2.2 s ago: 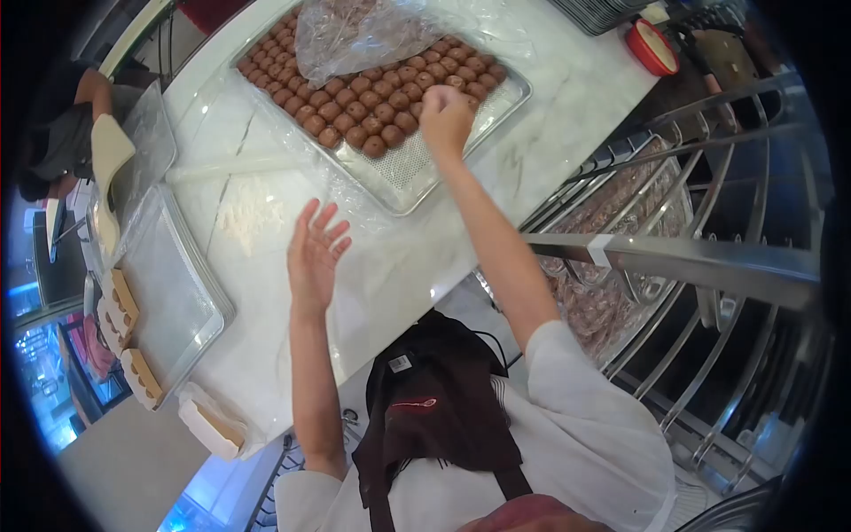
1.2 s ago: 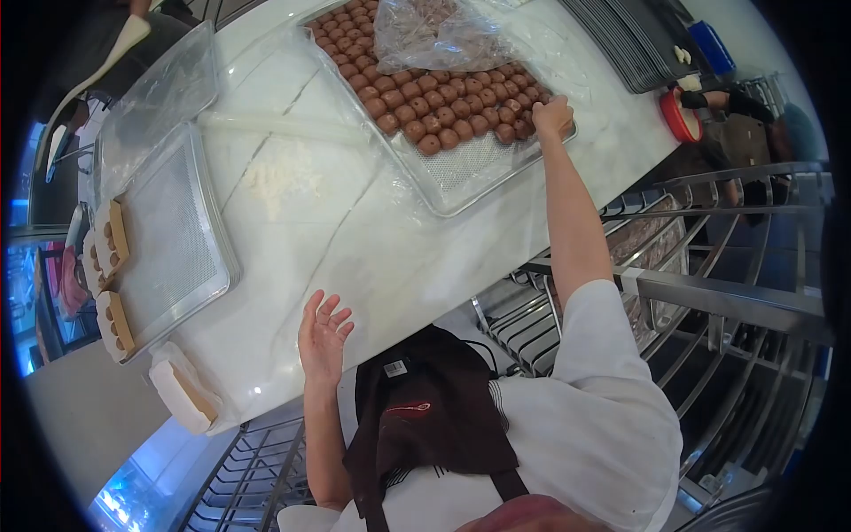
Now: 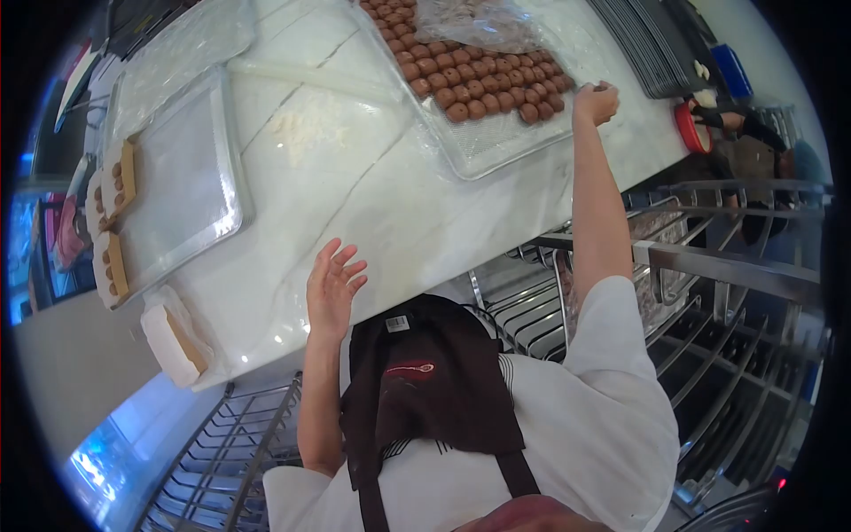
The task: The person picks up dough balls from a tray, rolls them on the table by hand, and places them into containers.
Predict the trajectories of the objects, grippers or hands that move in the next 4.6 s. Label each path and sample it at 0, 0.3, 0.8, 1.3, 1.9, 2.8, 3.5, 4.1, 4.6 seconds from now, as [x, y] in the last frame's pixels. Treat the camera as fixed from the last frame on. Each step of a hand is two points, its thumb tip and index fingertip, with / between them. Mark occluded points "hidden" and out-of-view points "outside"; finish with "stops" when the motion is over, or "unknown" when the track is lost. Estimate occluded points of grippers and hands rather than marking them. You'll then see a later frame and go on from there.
brown dough ball: [598, 89] [496, 37] [308, 287] [258, 309] hidden hidden [243, 308] [260, 305] [275, 303]
brown dough ball: [608, 92] [514, 28] [317, 275] [312, 266] hidden hidden hidden hidden hidden
left hand: [323, 256]/[337, 239] [352, 221]/[359, 204] [294, 290]/[294, 273] [265, 316]/[263, 307] [244, 332]/[242, 324] [238, 322]/[234, 314] [255, 314]/[244, 310] [279, 305]/[276, 306] [274, 302]/[268, 304]
right hand: [586, 83]/[599, 84] [488, 31]/[495, 22] [315, 280]/[308, 256] [309, 272]/[304, 262] [160, 442]/[143, 416] [154, 472]/[127, 443] [308, 280]/[297, 265] [321, 287]/[310, 284] [332, 279]/[339, 273]

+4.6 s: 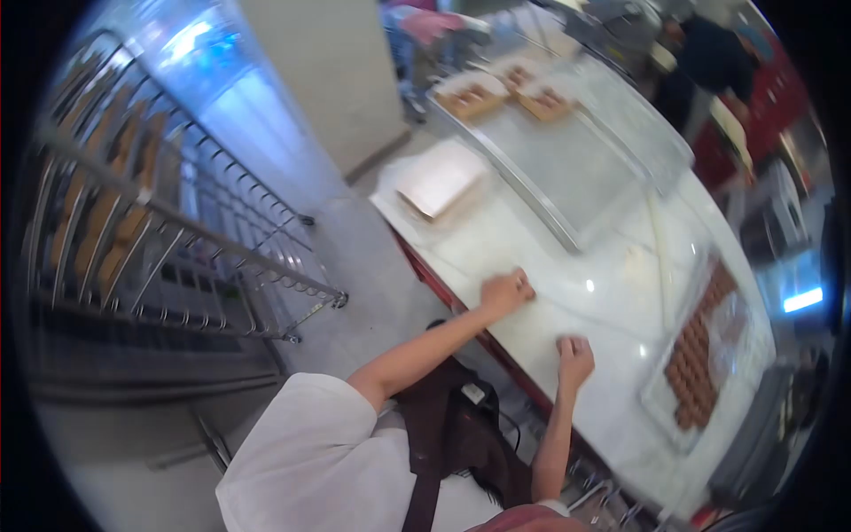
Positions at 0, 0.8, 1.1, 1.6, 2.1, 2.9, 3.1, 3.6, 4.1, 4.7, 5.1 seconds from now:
brown dough ball: [528, 294] hidden hidden hidden hidden hidden hidden hidden hidden hidden [512, 276]
left hand: [532, 294]/[522, 287] [537, 302]/[554, 286] [526, 303]/[547, 293] [538, 298]/[556, 284] [548, 295]/[563, 280] [528, 282]/[542, 268] [545, 286]/[558, 274] [528, 295]/[539, 282] [518, 298]/[531, 285] [536, 269]/[544, 255] [518, 290]/[526, 259]
right hand: [566, 339]/[567, 343] [566, 335]/[586, 321] [568, 338]/[585, 320] [569, 331]/[586, 314] [574, 319]/[586, 304] [570, 334]/[579, 317] [562, 314]/[572, 297] [550, 323]/[557, 306] [549, 329]/[553, 315] [562, 309]/[570, 298] [555, 331]/[584, 311]

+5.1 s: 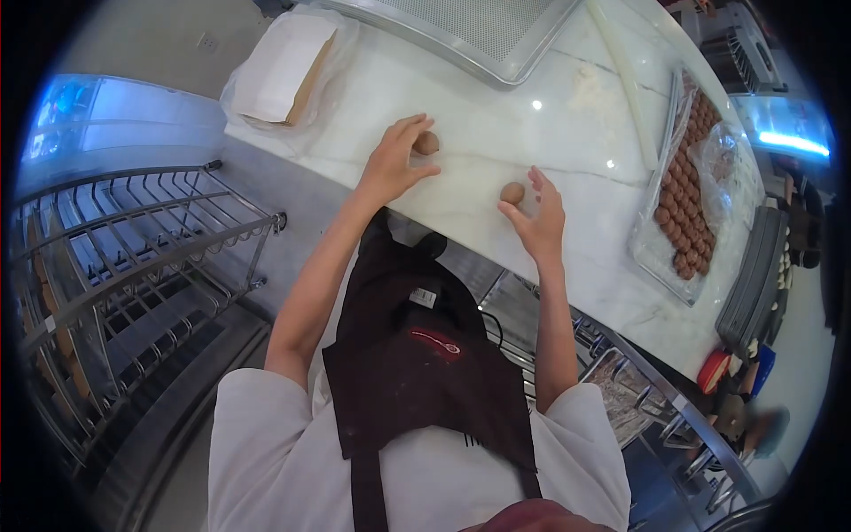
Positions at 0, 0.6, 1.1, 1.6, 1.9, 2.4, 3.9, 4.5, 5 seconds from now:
clear plastic sheet: [718, 170] [718, 170] [718, 170] [718, 170] [718, 170] [718, 170] [727, 271] [734, 269] [734, 269]
brown dough ball: [425, 142] [331, 92] [318, 68] [306, 47] [301, 48] [294, 49] stops
brown dough ball: [512, 194] [365, 87] [349, 52] [335, 22] hidden hidden hidden hidden hidden
left hand: [434, 164]/[431, 121] [293, 72]/[293, 48] [292, 47]/[303, 33] [316, 25]/[323, 8] [551, 129]/[544, 106] [642, 100]/[640, 113] [561, 181]/[559, 179] stops
right hand: [504, 202]/[537, 168] [365, 109]/[375, 78] [304, 43]/[305, 41] [593, 66]/[612, 64] [593, 75]/[623, 78] [632, 142]/[632, 119] [739, 291]/[738, 295] [715, 262]/[718, 269] [715, 276]/[715, 282]

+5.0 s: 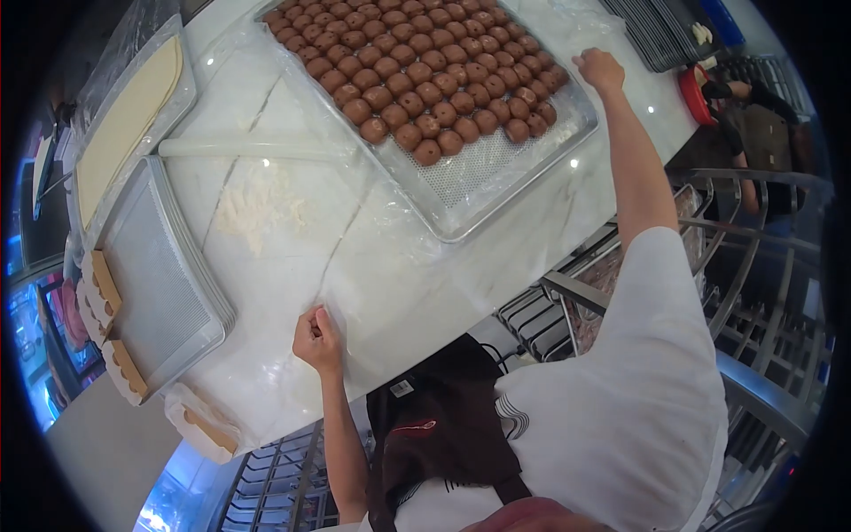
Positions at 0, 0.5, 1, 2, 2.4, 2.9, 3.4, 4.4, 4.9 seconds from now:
brown dough ball: [549, 80] [549, 80] [549, 80] [545, 81] [554, 81] [547, 67] [276, 393] [280, 385] hidden
brown dough ball: [560, 74] hidden hidden [551, 69] [559, 70] [545, 48] [283, 396] [337, 349] hidden
left hand: [318, 309]/[319, 308] [317, 308]/[318, 308] [319, 309]/[319, 310] [317, 309]/[319, 310] [317, 309]/[320, 313] [317, 312]/[316, 308] [290, 403]/[274, 377] [289, 398]/[279, 393] [305, 387]/[294, 369]
right hand: [578, 58]/[587, 61] [542, 49]/[549, 52] [564, 59]/[572, 64] [554, 86]/[542, 69] [563, 91]/[556, 75] [554, 49]/[542, 44] [290, 410]/[301, 385] [347, 347]/[336, 341] [334, 364]/[313, 344]

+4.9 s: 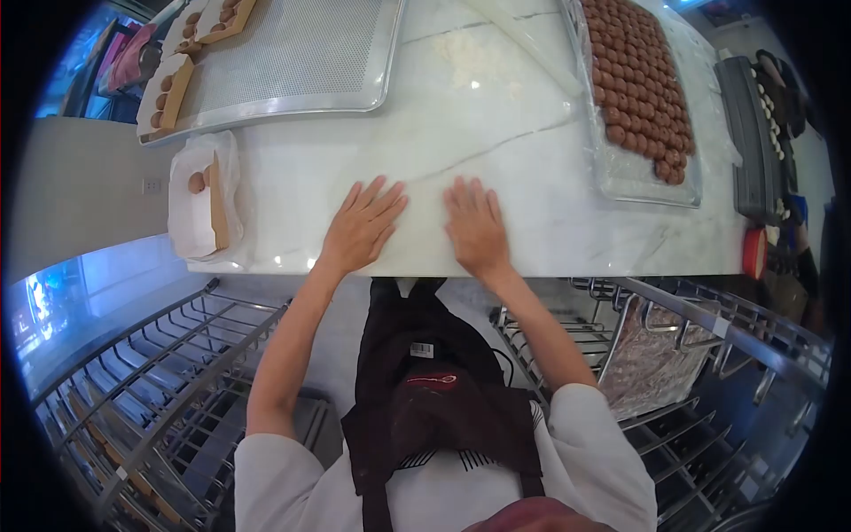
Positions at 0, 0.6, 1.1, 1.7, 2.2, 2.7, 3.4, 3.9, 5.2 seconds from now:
brown dough ball: hidden hidden hidden hidden hidden hidden hidden [249, 253] [203, 212]
brown dough ball: hidden hidden hidden hidden hidden hidden [442, 213] [395, 222] hidden
left hand: [390, 226]/[404, 197] [378, 204]/[385, 175] [374, 200]/[380, 175] [409, 207]/[414, 183] [402, 234]/[407, 211] [381, 220]/[384, 201] [416, 215]/[416, 197] [237, 265]/[234, 241] [206, 215]/[197, 202]
right hand: [447, 222]/[449, 187] [472, 204]/[477, 176] [474, 203]/[469, 174] [443, 207]/[442, 181] [459, 236]/[448, 214] [475, 218]/[464, 199] [435, 216]/[430, 196] [379, 232]/[383, 208] [515, 108]/[523, 100]

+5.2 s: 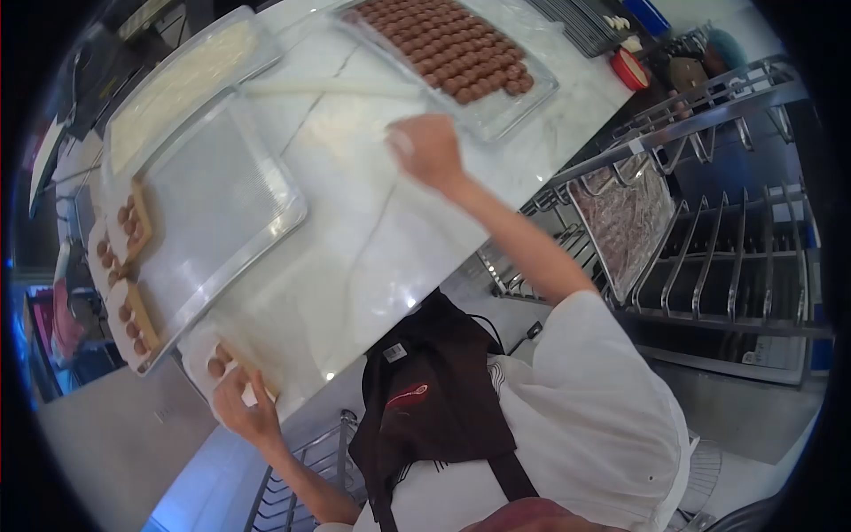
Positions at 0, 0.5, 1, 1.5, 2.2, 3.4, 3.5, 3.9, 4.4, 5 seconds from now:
brown dough ball: [524, 84] [524, 84] [524, 84] [524, 90] [530, 108] [345, 283] [348, 289] hidden hidden hidden
brown dough ball: hidden hidden hidden [531, 80] [531, 98] [430, 240] [430, 246] hidden hidden hidden
left hand: [254, 375]/[239, 371] [403, 269]/[378, 248] [395, 268]/[374, 256] [389, 273]/[374, 261] [388, 273]/[377, 265] [359, 294]/[343, 277] [368, 302]/[354, 280] [357, 287]/[357, 260] [349, 272]/[346, 244] [369, 254]/[362, 231]
right hand: [393, 144]/[394, 135] [527, 63]/[525, 63] [523, 68]/[530, 72] [521, 84]/[530, 82] [533, 96]/[539, 96] [423, 259]/[413, 240] [425, 269]/[412, 245] [410, 247]/[398, 216] [402, 230]/[394, 207] [386, 252]/[369, 233]

